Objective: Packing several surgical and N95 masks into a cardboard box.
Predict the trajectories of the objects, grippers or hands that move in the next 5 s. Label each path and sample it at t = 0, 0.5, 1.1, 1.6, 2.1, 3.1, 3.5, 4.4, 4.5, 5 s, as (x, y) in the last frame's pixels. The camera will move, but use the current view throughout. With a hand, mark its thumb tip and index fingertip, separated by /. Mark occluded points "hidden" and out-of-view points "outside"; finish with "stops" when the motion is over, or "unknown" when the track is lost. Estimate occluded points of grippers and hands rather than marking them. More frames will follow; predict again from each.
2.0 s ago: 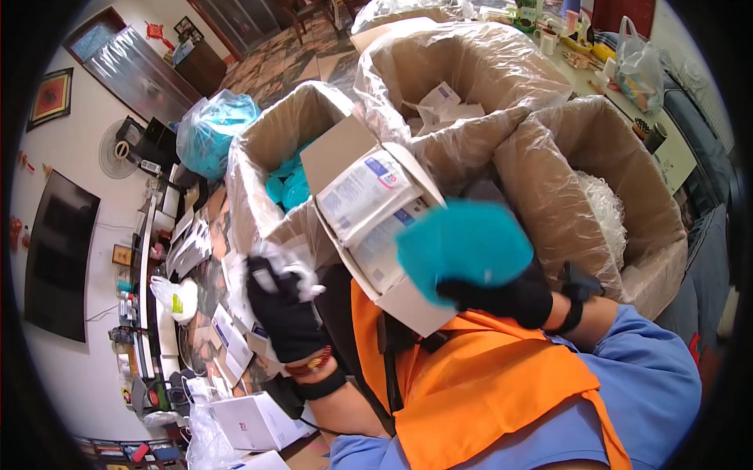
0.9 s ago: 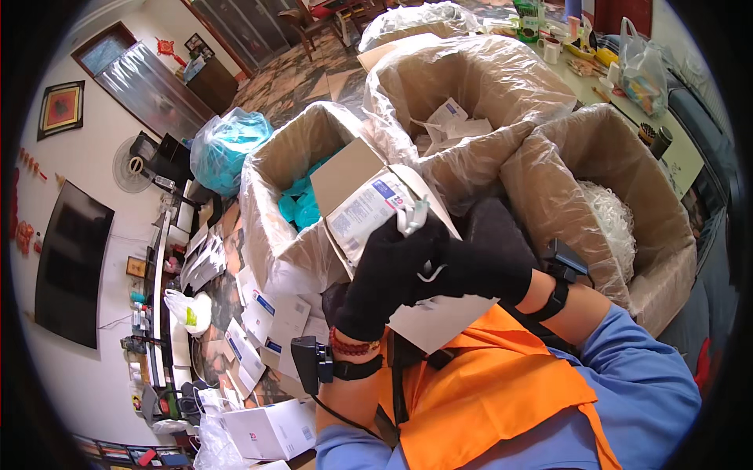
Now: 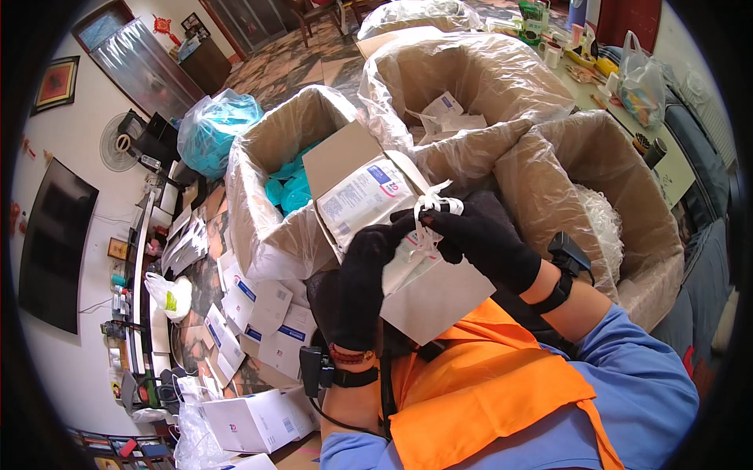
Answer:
bunch of white elastic straps: (428, 216) (437, 224) (441, 217) (494, 205) (474, 217) (466, 206) (491, 256) (445, 224) stops
left hand: (376, 243)/(387, 233) (421, 255)/(429, 250) (416, 262)/(424, 264) (341, 271)/(354, 269) (461, 248)/(475, 241) (440, 261)/(446, 269) (381, 286)/(373, 295) (330, 283)/(333, 282) (404, 272)/(394, 262) (447, 276)/(444, 271)
right hand: (427, 215)/(426, 228) (434, 212)/(415, 224) (432, 242)/(430, 236) (499, 220)/(484, 197) (466, 201)/(450, 195) (450, 231)/(448, 221) (480, 275)/(471, 263) (444, 225)/(428, 212) (448, 222)/(430, 213) (461, 200)/(436, 202)

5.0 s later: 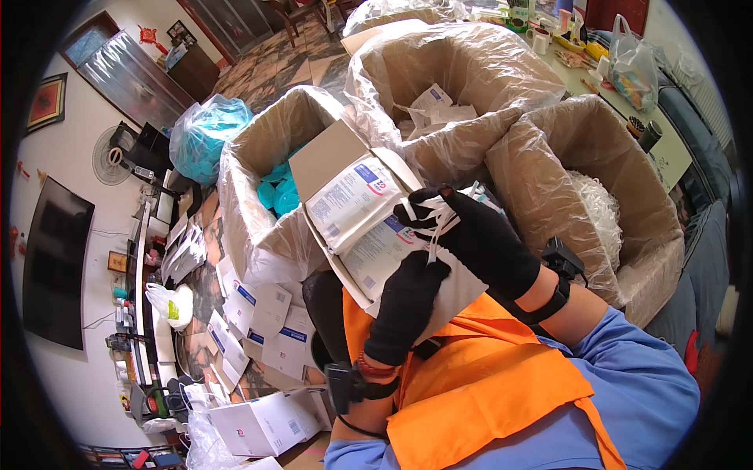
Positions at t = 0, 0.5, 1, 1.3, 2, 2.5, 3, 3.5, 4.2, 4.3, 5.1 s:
bunch of white elastic straps: (437, 220) (439, 214) (425, 239) (430, 238) (434, 237) (433, 245) (438, 240) (435, 241) (429, 248) (432, 247) (448, 253)
left hand: (439, 274)/(436, 269) (342, 260)/(355, 250) (426, 243)/(415, 236) (414, 240)/(409, 229) (395, 249)/(395, 246) (442, 260)/(435, 249) (412, 259)/(416, 258) (427, 271)/(419, 256) (436, 255)/(432, 244) (432, 253)/(433, 241) (432, 290)/(438, 294)
right hand: (450, 195)/(424, 199) (441, 205)/(421, 193) (431, 248)/(413, 223) (428, 233)/(403, 220) (428, 244)/(412, 212) (437, 232)/(413, 219) (424, 245)/(402, 221) (428, 244)/(414, 218) (427, 255)/(403, 237) (429, 244)/(401, 231) (446, 235)/(433, 246)

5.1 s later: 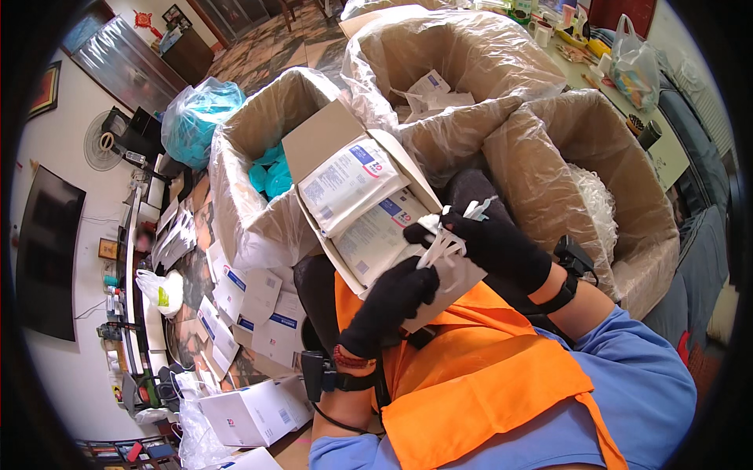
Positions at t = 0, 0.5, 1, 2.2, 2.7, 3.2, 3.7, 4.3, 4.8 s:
bunch of white elastic straps: (445, 239) (438, 282) (494, 342) hidden hidden hidden hidden hidden hidden
white packet with teal mask: (348, 182) (348, 182) (348, 182) (353, 178) (360, 174) (359, 286) (435, 319) (397, 328) (430, 320)
left hand: (428, 276)/(434, 281) (435, 310)/(433, 294) (448, 372)/(443, 367) (341, 228)/(322, 189) (307, 197)/(306, 186) (336, 253)/(345, 248) (403, 288)/(408, 281) (362, 262)/(361, 267) (407, 291)/(403, 288)
right hand: (444, 219)/(429, 231) (429, 302)/(423, 290) (494, 363)/(478, 356) (590, 185)/(593, 176) (501, 179)/(503, 163) (381, 255)/(389, 243) (415, 299)/(416, 292) (427, 344)/(436, 332) (420, 290)/(430, 278)

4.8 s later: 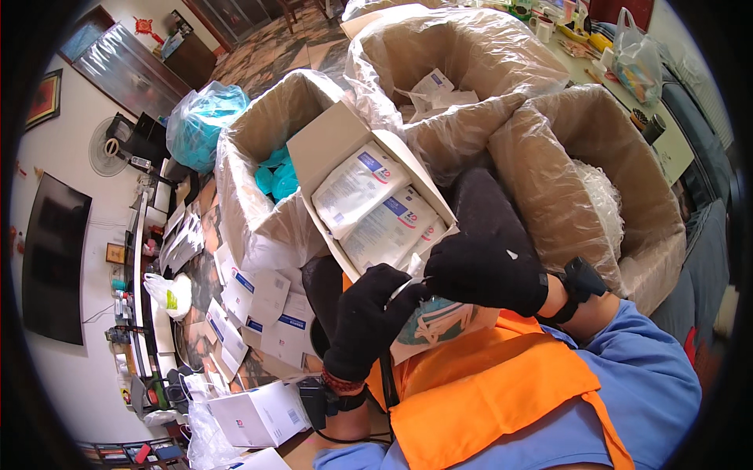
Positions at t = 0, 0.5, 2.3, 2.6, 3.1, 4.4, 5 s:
white packet with teal mask: (438, 320) (433, 326) (436, 329) (443, 318) (458, 314) (434, 323) (434, 323)
white packet with teal mask: (356, 188) (356, 188) (356, 188) (356, 188) (356, 188) (362, 179) (390, 259)
left hand: (416, 291)/(411, 288) (419, 275)/(420, 282) (420, 285)/(416, 285) (377, 259)/(374, 271) (362, 247)/(339, 223) (327, 204)/(322, 198) (373, 247)/(367, 250)
right hand: (428, 290)/(438, 278) (436, 310)/(436, 303) (439, 317)/(439, 313) (431, 365)/(439, 356) (435, 351)/(439, 345) (417, 259)/(414, 243) (393, 258)/(394, 244)

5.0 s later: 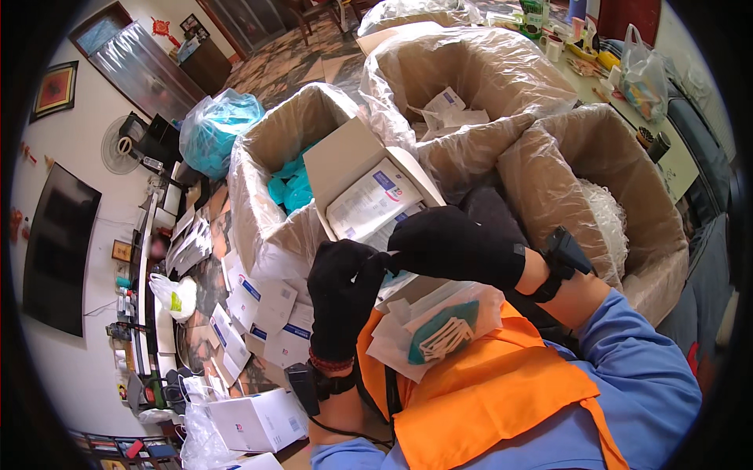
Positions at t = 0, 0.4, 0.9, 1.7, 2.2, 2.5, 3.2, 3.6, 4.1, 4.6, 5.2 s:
white packet with teal mask: (398, 268) (411, 293) (414, 315) (419, 334) (463, 337) stops
small stack of white mask packets: (371, 201) (371, 201) (371, 201) (366, 197) (373, 191) (384, 199) (435, 302) (437, 313) (436, 305) (441, 318) (438, 322)
left hand: (382, 256)/(376, 259) (390, 259)/(390, 264) (365, 250)/(357, 234) (350, 237)/(338, 214) (351, 226)/(342, 210) (337, 207)/(336, 206) (398, 267)/(393, 266) (395, 258)/(391, 264) (390, 277)/(394, 270) (412, 274)/(416, 276) (354, 261)/(334, 254)
right hand: (401, 268)/(402, 254) (412, 273)/(414, 266) (441, 339)/(442, 327) (422, 343)/(402, 314) (435, 272)/(422, 242) (432, 239)/(424, 207) (402, 276)/(410, 271) (409, 279)/(417, 271) (425, 287)/(428, 274) (430, 293)/(434, 285) (420, 300)/(435, 288)

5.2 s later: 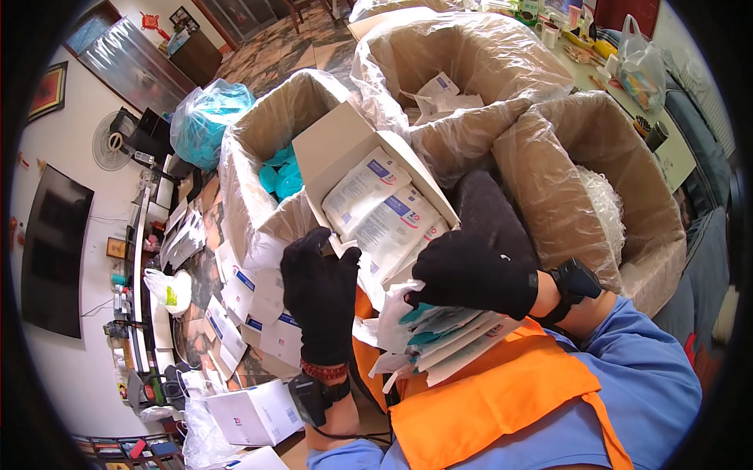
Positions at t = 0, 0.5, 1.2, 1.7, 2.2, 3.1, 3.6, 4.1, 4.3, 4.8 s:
small stack of white mask packets: (435, 315) (444, 310) (426, 312) (467, 297) (466, 316) (462, 335) stops
white packet with teal mask: (389, 229) (389, 229) (389, 229) (389, 229) (401, 213) (392, 219) (439, 251) (461, 286) (439, 294) (440, 319)
left hand: (347, 253)/(326, 247) (418, 279)/(413, 283) (385, 270)/(384, 254) (380, 247)/(371, 242) (385, 247)/(375, 208) (378, 235)/(377, 237) (374, 234)/(379, 217) (386, 233)/(374, 230) (398, 259)/(394, 232) (385, 264)/(390, 230)
right hand: (416, 292)/(432, 280) (420, 294)/(423, 283) (428, 349)/(432, 339) (433, 349)/(427, 335) (417, 314)/(397, 294) (399, 257)/(400, 243) (416, 295)/(417, 285) (452, 343)/(455, 330) (441, 327)/(422, 299) (450, 329)/(429, 317)

